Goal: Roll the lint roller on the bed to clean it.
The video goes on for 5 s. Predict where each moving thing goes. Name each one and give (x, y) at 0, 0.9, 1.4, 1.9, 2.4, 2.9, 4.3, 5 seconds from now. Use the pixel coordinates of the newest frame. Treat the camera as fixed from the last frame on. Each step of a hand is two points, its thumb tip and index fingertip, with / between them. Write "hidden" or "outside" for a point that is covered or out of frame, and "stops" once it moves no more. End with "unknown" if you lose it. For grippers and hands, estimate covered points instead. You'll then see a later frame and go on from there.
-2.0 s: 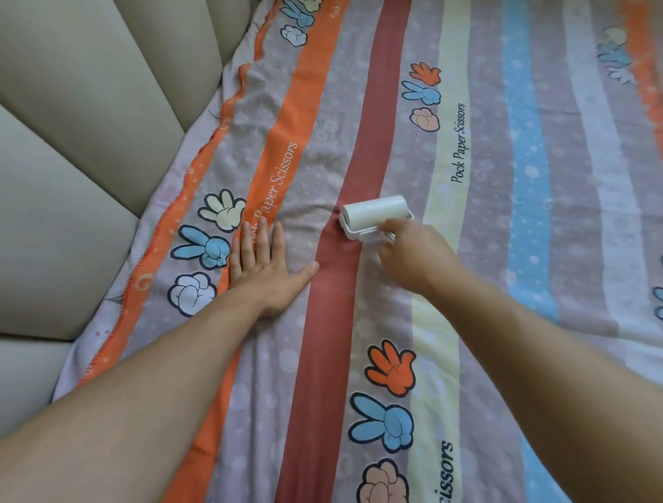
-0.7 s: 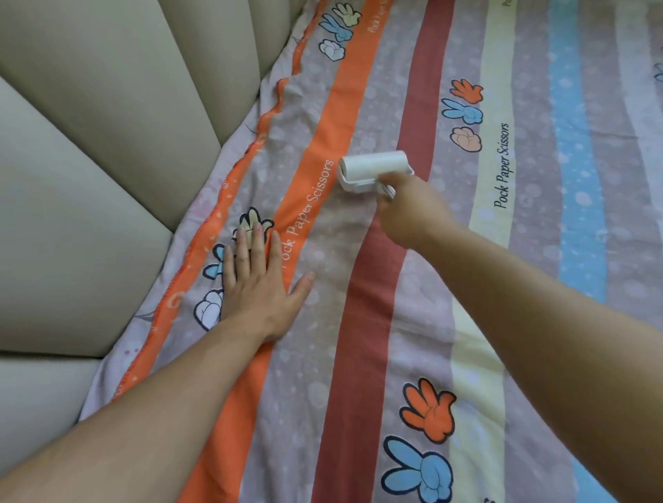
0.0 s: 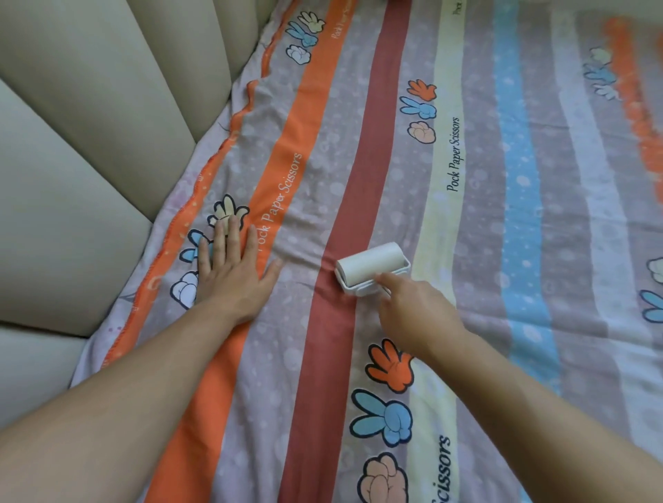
white lint roller: (372, 267) (307, 152) (321, 229) (356, 300) (262, 132) (292, 233) (254, 232) (251, 273)
left hand: (277, 257)/(247, 221) (255, 262)/(227, 223) (248, 262)/(226, 218) (235, 268)/(198, 234) (229, 275)/(199, 241) (223, 275)/(203, 239) (213, 299)/(186, 265) (188, 372)/(157, 345)
right hand: (392, 295)/(374, 277) (315, 179)/(309, 166) (334, 261)/(327, 255) (381, 319)/(364, 301) (268, 157)/(265, 147) (302, 268)/(293, 252) (265, 261)/(262, 252) (276, 304)/(256, 271)

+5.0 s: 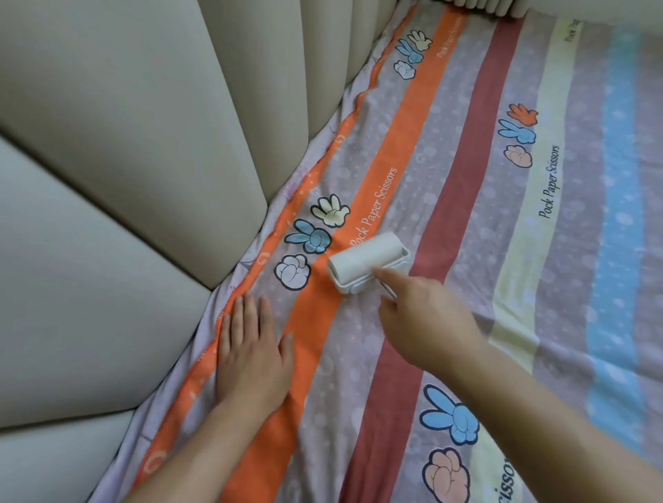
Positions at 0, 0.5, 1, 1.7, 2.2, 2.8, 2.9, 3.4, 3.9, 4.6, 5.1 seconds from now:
white lint roller: (368, 260) (311, 253) (358, 343) (292, 281) (334, 356) (410, 366) (405, 320) (411, 350) (486, 465) (494, 359) (576, 492)
left hand: (285, 336)/(259, 308) (287, 338)/(258, 300) (278, 345)/(257, 302) (273, 359)/(239, 323) (272, 361)/(238, 324) (325, 376)/(294, 325) (334, 383)/(296, 329) (336, 378)/(299, 328) (386, 401)/(367, 349) (467, 458)/(377, 350) (468, 471)/(420, 364)
right hand: (387, 290)/(370, 260) (325, 284)/(318, 275) (377, 381)/(364, 358) (309, 314)/(299, 291) (356, 389)/(340, 366) (443, 410)/(416, 377) (427, 358)/(406, 331) (435, 388)/(413, 366) outside/(485, 468) (514, 399)/(493, 376) outside/(569, 500)

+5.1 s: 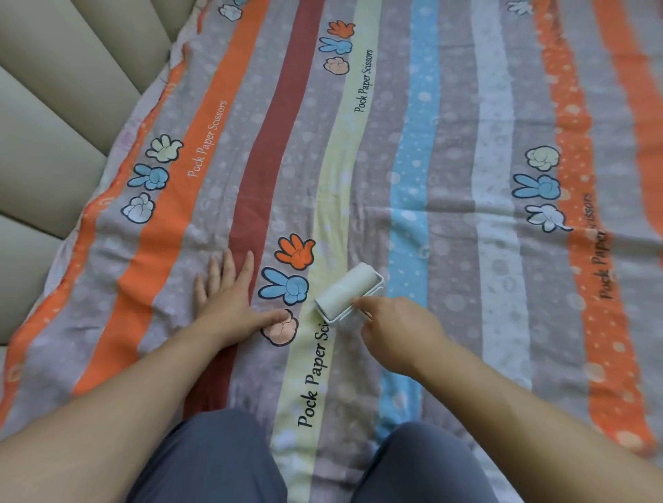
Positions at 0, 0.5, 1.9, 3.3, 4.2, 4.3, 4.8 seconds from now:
white lint roller: (349, 292) (357, 219) (411, 203) (540, 282) (520, 280) (529, 292) (608, 362)
left hand: (292, 312)/(248, 247) (335, 308)/(275, 243) (379, 309)/(340, 229) (426, 302)/(401, 251) (454, 291)/(407, 246) (443, 290)/(405, 247) (478, 304)/(450, 263)
right hand: (369, 319)/(351, 302) (374, 241)/(361, 221) (429, 229)/(416, 209) (581, 310)/(546, 296) (546, 311)/(522, 282) (559, 324)/(530, 295) (658, 399)/(612, 369)

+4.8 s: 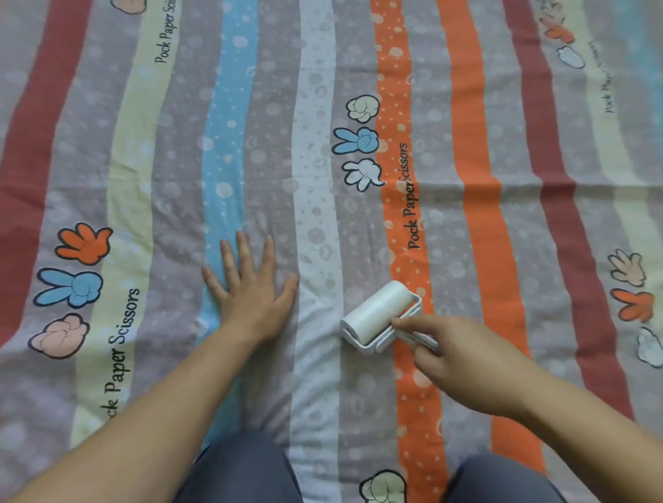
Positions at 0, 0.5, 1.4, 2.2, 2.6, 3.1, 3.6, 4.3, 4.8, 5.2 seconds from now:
white lint roller: (380, 315) (386, 187) (485, 310) (473, 225) (556, 306) (623, 244) (591, 242) outside (584, 194) (662, 271)
left hand: (294, 273)/(266, 234) (383, 310)/(305, 255) (397, 273)/(371, 235) (414, 303)/(397, 261) (450, 272)/(428, 235) (520, 321)/(513, 280) (533, 331)/(512, 285) (560, 278)/(542, 242) (601, 319)/(583, 277) (581, 298)/(560, 257)
right hand: (412, 343)/(384, 320) (402, 222)/(384, 205) (518, 341)/(486, 309) (494, 252)/(474, 229) (585, 335)/(551, 302) (644, 272)/(618, 250) (615, 269)/(586, 252) outside (609, 218)/(586, 197) outside/(659, 271)

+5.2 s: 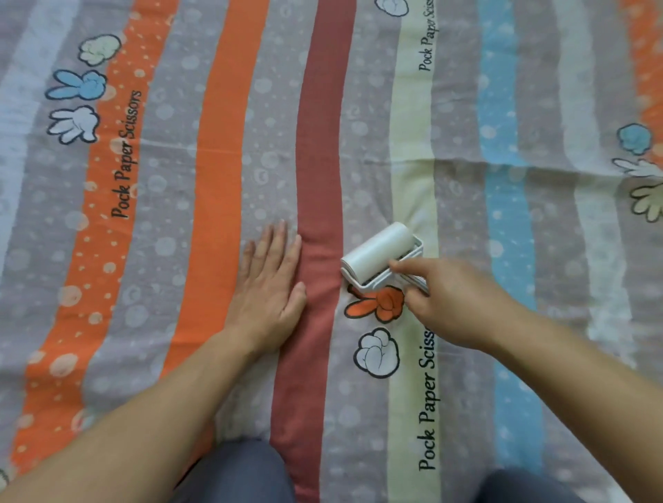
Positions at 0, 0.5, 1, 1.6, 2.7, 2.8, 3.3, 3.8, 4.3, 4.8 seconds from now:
white lint roller: (380, 255) (468, 328) (443, 165) (463, 225) (488, 184) (497, 198) (612, 304) outside (568, 198) outside
left hand: (301, 283)/(296, 234) (372, 257)/(350, 213) (398, 258)/(374, 215) (392, 265)/(370, 213) (488, 316)/(449, 260) (483, 308)/(426, 259) (498, 276)/(470, 233) (540, 286)/(520, 238) (568, 308)/(507, 236) (574, 276)/(544, 232)
right hand: (407, 283)/(383, 255) (506, 359)/(471, 330) (463, 199)/(440, 177) (487, 255)/(462, 228) (509, 207)/(483, 195) (521, 226)/(495, 216) (646, 332)/(607, 300) outside (592, 225)/(563, 205) outside

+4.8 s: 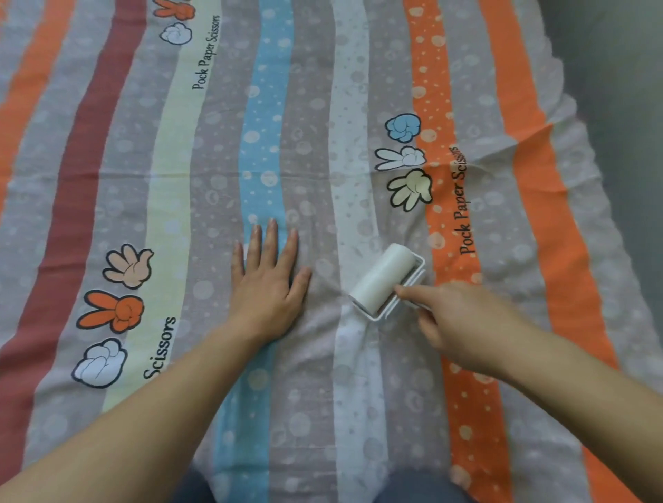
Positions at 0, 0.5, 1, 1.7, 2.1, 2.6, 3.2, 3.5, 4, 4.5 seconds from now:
white lint roller: (386, 281) (477, 316) (338, 170) (435, 249) (488, 289) (535, 260) (489, 220) (548, 259) (653, 305) (517, 178)
left hand: (305, 266)/(291, 225) (370, 289)/(348, 235) (363, 297)/(297, 237) (386, 288)/(339, 221) (413, 290)/(351, 221) (453, 293)/(402, 226) (453, 286)/(391, 226) (456, 274)/(410, 226) (489, 276)/(452, 225) (519, 290)/(461, 218)
right hand: (416, 309)/(387, 281) (523, 332)/(477, 311) (364, 197)/(346, 178) (467, 272)/(441, 248) (526, 312)/(491, 286) (594, 277)/(546, 263) (520, 244)/(491, 226) (586, 284)/(546, 259) outside/(660, 309) (537, 202)/(514, 186)

